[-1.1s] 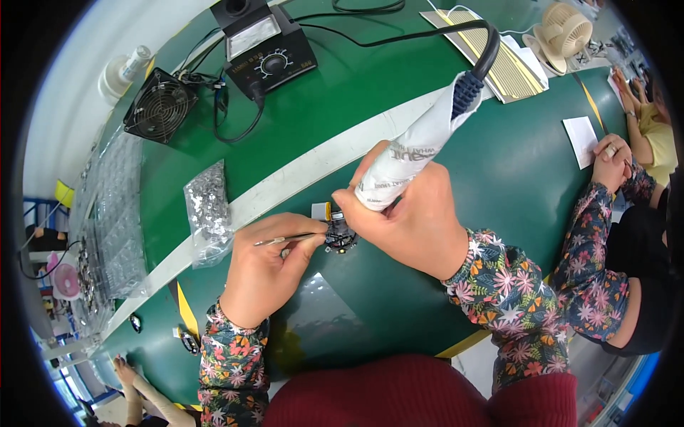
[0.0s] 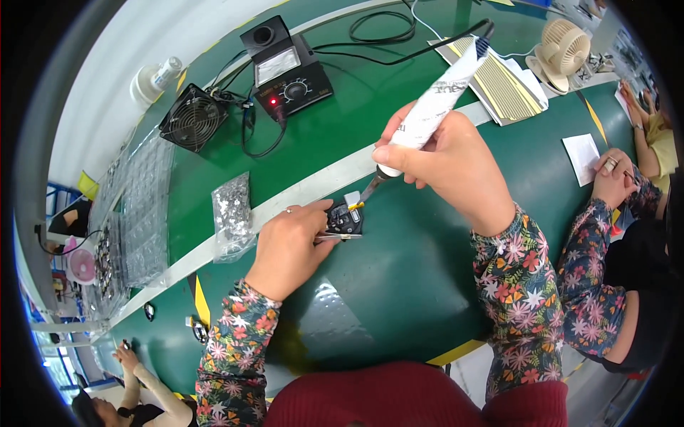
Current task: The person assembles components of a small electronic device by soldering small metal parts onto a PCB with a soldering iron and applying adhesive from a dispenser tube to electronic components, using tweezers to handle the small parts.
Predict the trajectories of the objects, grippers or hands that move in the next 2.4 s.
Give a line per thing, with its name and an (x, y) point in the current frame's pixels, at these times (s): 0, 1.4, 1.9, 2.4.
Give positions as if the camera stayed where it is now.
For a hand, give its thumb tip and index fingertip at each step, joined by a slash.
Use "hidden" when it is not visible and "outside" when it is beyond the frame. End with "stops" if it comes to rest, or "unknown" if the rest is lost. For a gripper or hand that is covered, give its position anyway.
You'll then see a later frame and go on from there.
soldering iron wrapped in white paper: (425, 115) (427, 184) (424, 191) (424, 193)
metal tweezers: (333, 236) (298, 250) (295, 249) (292, 248)
left hand: (335, 242)/(318, 236) (325, 239)/(329, 227) unknown
right hand: (384, 153)/(395, 146) (369, 207)/(374, 197) (366, 211)/(371, 198) (364, 211)/(368, 200)

